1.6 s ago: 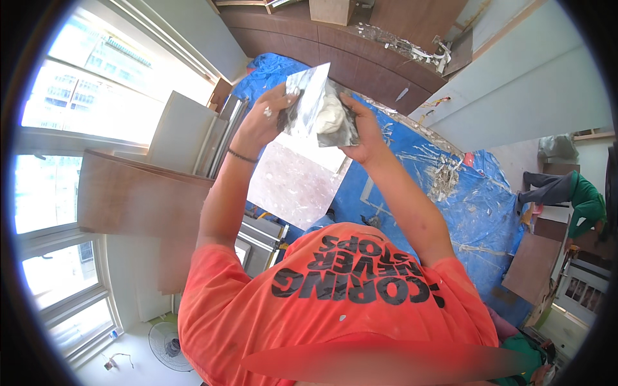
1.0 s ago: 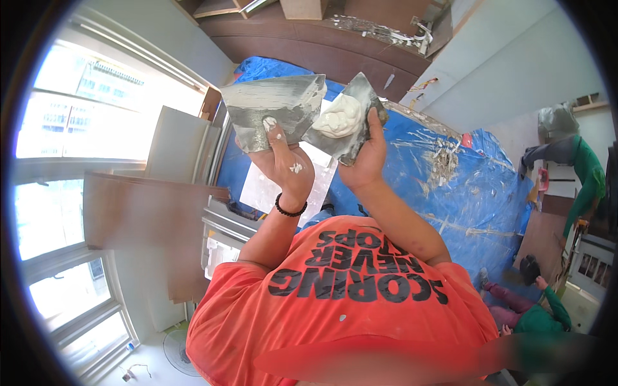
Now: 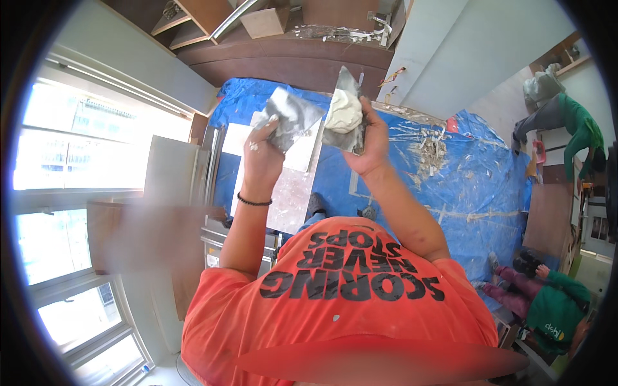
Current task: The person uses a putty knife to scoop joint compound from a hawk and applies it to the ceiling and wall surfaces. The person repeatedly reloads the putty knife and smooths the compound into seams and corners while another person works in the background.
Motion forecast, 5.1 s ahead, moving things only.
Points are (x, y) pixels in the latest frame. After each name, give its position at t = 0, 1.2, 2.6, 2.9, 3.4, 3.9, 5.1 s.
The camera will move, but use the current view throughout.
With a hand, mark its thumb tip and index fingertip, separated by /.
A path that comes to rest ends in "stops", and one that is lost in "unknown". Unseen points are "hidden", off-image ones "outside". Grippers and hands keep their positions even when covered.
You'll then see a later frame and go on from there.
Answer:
flat metal putty scraper: (288, 119) (353, 159) (309, 228) (298, 272) (303, 254) (280, 227) (307, 180)
metal hawk plate with joint compound: (346, 113) (390, 150) (346, 246) (359, 250) (339, 253) (307, 235) (334, 198)
left hand: (280, 123)/(284, 113) (349, 182)/(372, 174) (298, 226)/(308, 213) (288, 278)/(288, 262) (318, 274)/(317, 261) (310, 289)/(313, 292) (285, 298)/(288, 297)
right hand: (363, 98)/(343, 93) (414, 135)/(387, 127) (361, 219)/(337, 222) (373, 226)/(353, 227) (344, 234)/(327, 239) (310, 217)/(297, 222) (340, 182)/(325, 180)

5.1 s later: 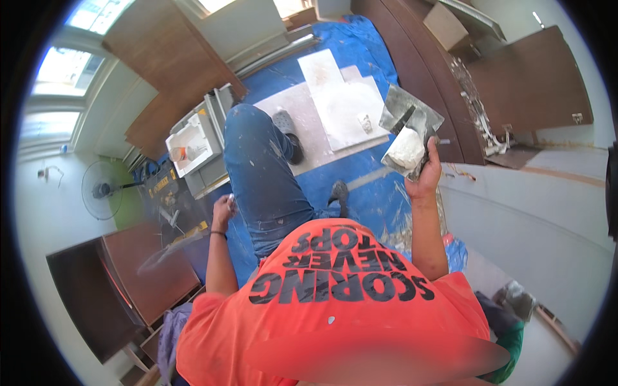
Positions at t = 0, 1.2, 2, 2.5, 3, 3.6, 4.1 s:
flat metal putty scraper: (409, 112) outside hidden hidden hidden hidden hidden
metal hawk plate with joint compound: (410, 147) outside hidden hidden hidden hidden hidden
left hand: (232, 195)/(234, 198) (167, 28)/(170, 26) (165, 154)/(171, 162) unknown
right hand: (432, 139)/(418, 128) outside unknown

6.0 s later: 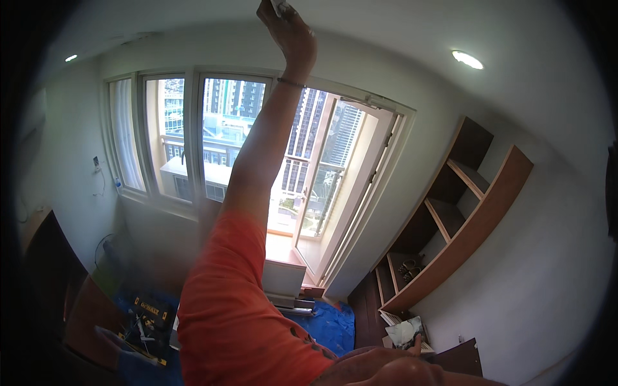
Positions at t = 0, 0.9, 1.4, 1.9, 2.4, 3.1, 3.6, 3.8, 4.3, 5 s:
flat metal putty scraper: (279, 5) hidden hidden hidden hidden hidden hidden (512, 102) (408, 309) (420, 334)
metal hawk plate with joint compound: (406, 333) (402, 340) (400, 343) hidden hidden (420, 363) (407, 383) outside (432, 360) (403, 372)
left hand: (288, 10)/outside outside outside (469, 33)/(455, 16) outside outside (491, 56)/(480, 34) (502, 94)/(502, 70) (408, 299)/(415, 302) (404, 332)/(419, 328)
right hand: (418, 334)/(411, 328) (414, 325)/(410, 319) (413, 348)/(411, 343) outside (407, 377)/(406, 370) (413, 378)/(413, 369) outside outside (442, 376)/(445, 364) (415, 384)/(410, 369)

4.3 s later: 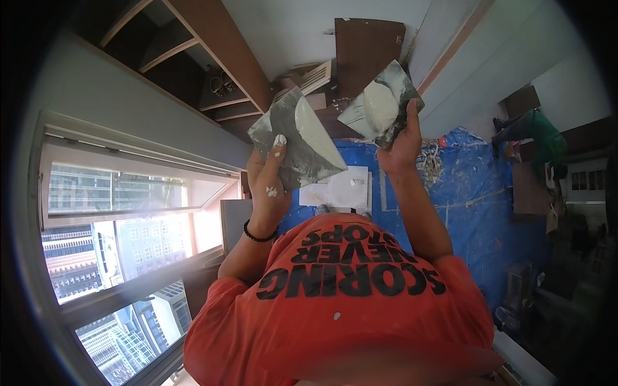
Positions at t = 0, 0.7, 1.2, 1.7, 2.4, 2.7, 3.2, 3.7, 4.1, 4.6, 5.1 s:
flat metal putty scraper: (295, 141) (350, 142) (355, 150) (404, 171) (334, 115) hidden hidden hidden hidden hidden hidden
metal hawk plate with joint compound: (381, 106) (398, 165) (423, 165) (431, 157) (461, 130) (420, 112) (370, 84) (374, 83) (368, 88) (384, 96) (420, 114)
left hand: (279, 143)/(285, 127) (341, 168)/(342, 145) (338, 166)/(353, 151) (378, 177)/(419, 175) (323, 125)/(324, 101) unknown
right hand: (414, 103)/(394, 90) (423, 156)/(393, 149) (450, 156)/(431, 147) (449, 153)/(436, 142) (487, 135)/(475, 119) (442, 110)/(426, 99) (390, 76)/(371, 72) (396, 76)/(376, 71) (385, 79)/(367, 77) (402, 89)/(386, 85) (443, 114)/(428, 101)

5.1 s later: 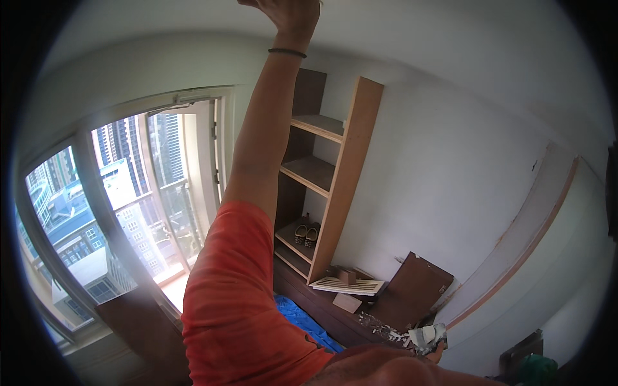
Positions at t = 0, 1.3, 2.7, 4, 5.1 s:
metal hawk plate with joint compound: (427, 339) hidden (429, 353) hidden hidden
right hand: (444, 342)/(438, 331) (427, 329)/(421, 322) (440, 360)/(437, 352) (439, 326)/(432, 318) (434, 340)/(429, 332)

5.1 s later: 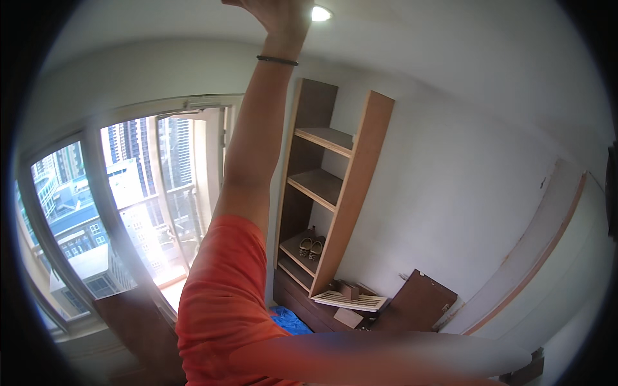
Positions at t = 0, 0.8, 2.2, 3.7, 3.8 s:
flat metal putty scraper: hidden (412, 55) (410, 380) outside (394, 381)
left hand: outside (403, 58)/(406, 39) (400, 381)/(411, 368) outside (377, 384)/(397, 385)
right hand: (432, 359)/(428, 350) outside outside/(426, 381) outside outside

